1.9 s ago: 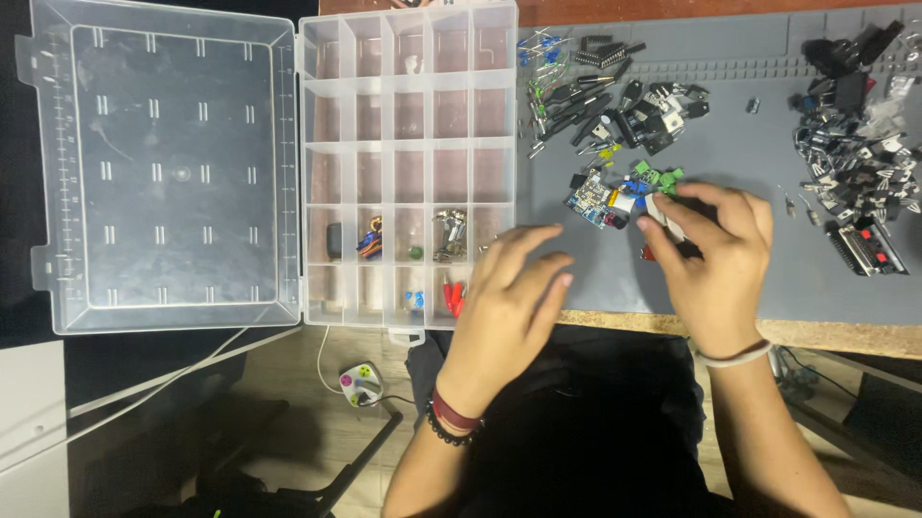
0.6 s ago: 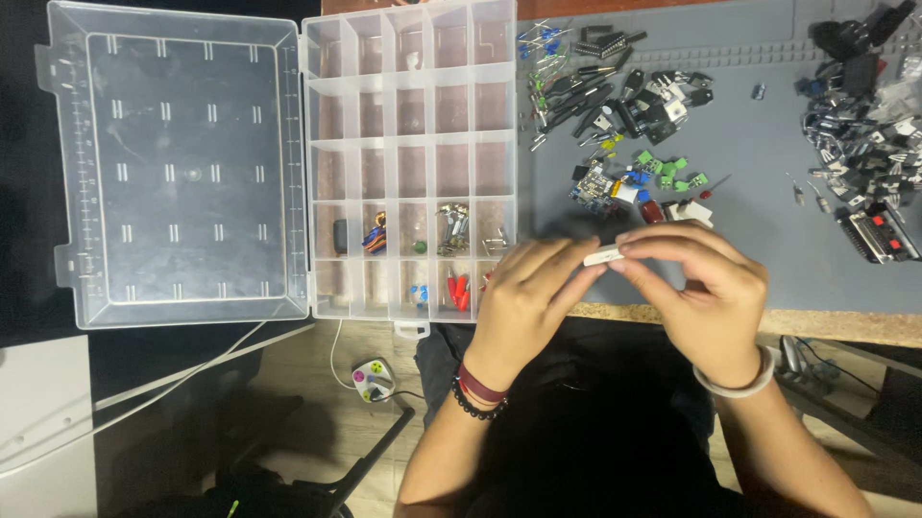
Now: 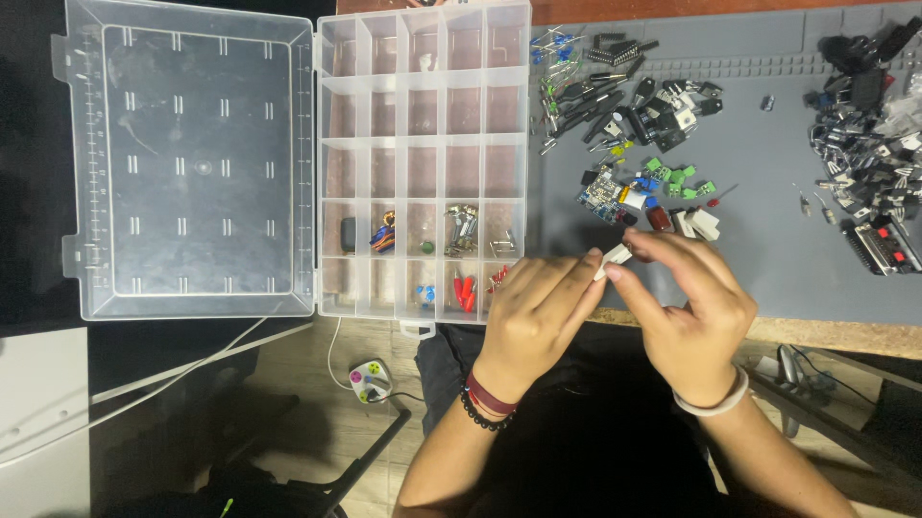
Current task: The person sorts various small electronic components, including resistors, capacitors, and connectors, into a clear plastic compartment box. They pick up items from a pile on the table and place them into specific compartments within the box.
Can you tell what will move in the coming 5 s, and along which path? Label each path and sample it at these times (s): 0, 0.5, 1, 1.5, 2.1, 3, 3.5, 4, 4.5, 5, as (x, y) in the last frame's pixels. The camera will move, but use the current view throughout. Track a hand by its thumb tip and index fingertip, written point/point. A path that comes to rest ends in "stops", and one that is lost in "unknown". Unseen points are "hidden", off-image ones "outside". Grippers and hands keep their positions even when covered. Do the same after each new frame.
white ceramic resistor: (612, 259) (619, 273) (610, 270) (610, 268) (635, 275) (618, 261) (623, 268) (638, 257) (628, 264) (618, 262)
left hand: (602, 278)/(598, 259) (608, 283)/(605, 266) (605, 280)/(600, 262) (604, 280)/(598, 259) (628, 287)/(621, 268) (607, 268)/(603, 223) (595, 274)/(595, 260) (610, 275)/(617, 257) (610, 287)/(602, 250) (614, 275)/(602, 249)
right hand: (613, 262)/(631, 240) (664, 242)/(640, 250) (624, 271)/(635, 259) (623, 267)/(634, 259) (663, 248)/(658, 258) (627, 271)/(625, 257) (603, 280)/(604, 256) (629, 259)/(641, 250) (618, 271)/(629, 252) (614, 271)/(617, 250)

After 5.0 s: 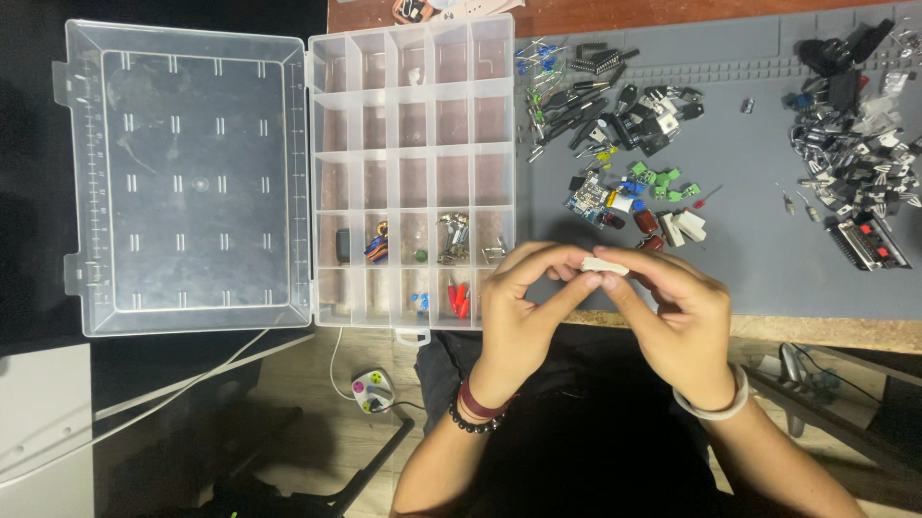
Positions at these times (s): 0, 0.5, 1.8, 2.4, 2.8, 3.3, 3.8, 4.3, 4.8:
white ceramic resistor: (604, 266) (599, 263) (609, 263) (613, 269) (617, 262) (612, 255) (619, 251) (605, 253) (605, 259)
left hand: (600, 279)/(587, 254) (598, 274)/(582, 252) (573, 270)/(593, 251) (577, 277)/(590, 271) (588, 277)/(595, 268) (597, 282)/(599, 269) (599, 287)/(607, 270) (607, 279)/(585, 227) (580, 266)/(583, 241)
right hand: (601, 275)/(603, 254) (606, 273)/(602, 252) (610, 268)/(601, 252) (634, 264)/(633, 240) (639, 253)/(644, 252) (615, 267)/(624, 238) (605, 281)/(620, 226) (609, 265)/(594, 237) (612, 262)/(587, 246)

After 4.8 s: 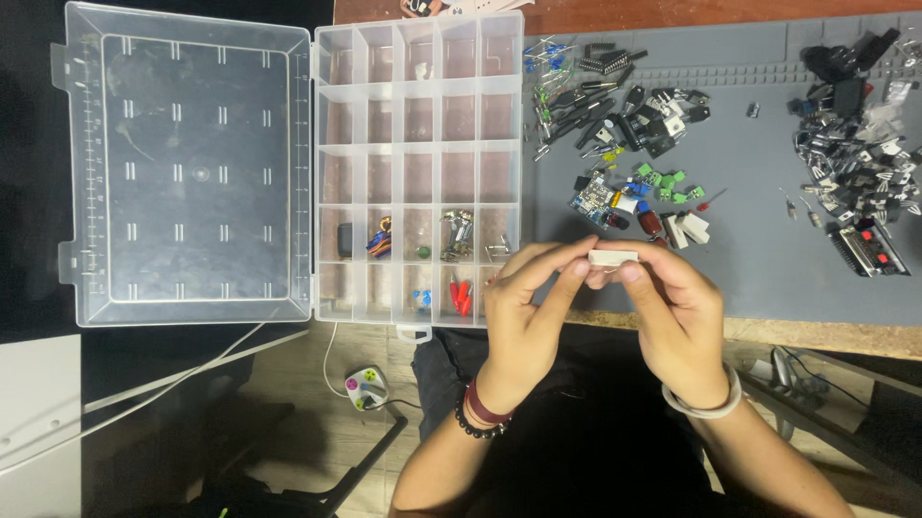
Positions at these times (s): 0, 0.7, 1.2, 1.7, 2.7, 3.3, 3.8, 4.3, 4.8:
white ceramic resistor: (612, 258) (623, 252) (629, 245) (617, 249) (631, 261) (628, 253) (627, 253) (616, 237) (621, 231)
left hand: (588, 264)/(592, 239) (608, 266)/(611, 254) (613, 266)/(622, 240) (598, 257)/(612, 235) (592, 265)/(613, 256) (605, 266)/(607, 253) (609, 262)/(614, 252) (600, 251)/(612, 240) (608, 256)/(599, 224)
right hand: (619, 260)/(594, 244) (624, 259)/(613, 251) (627, 260)/(615, 261) (616, 259)/(608, 248) (636, 254)/(617, 248) (642, 245)/(638, 235) (641, 244)/(631, 218) (615, 253)/(612, 218) (622, 248)/(619, 221)

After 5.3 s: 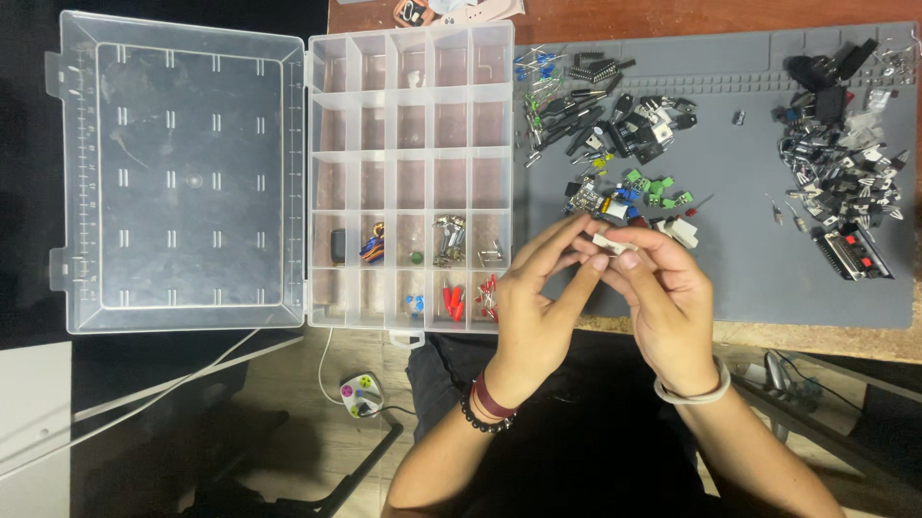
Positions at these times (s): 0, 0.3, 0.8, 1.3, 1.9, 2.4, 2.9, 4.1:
white ceramic resistor: (612, 245) (610, 253) (605, 259) (606, 254) (605, 263) (598, 265) (590, 260) (618, 283)
left hand: (600, 259)/(587, 212) (605, 264)/(599, 225) (604, 265)/(605, 244) (600, 262)/(599, 235) (593, 264)/(599, 249) (596, 272)/(590, 252) (583, 272)/(578, 239) (591, 290)/(612, 268)
right hand: (624, 250)/(607, 230) (635, 249)/(607, 232) (625, 255)/(607, 244) (643, 246)/(608, 239) (600, 276)/(600, 249) (610, 263)/(607, 248) (604, 267)/(603, 250) (630, 297)/(644, 270)

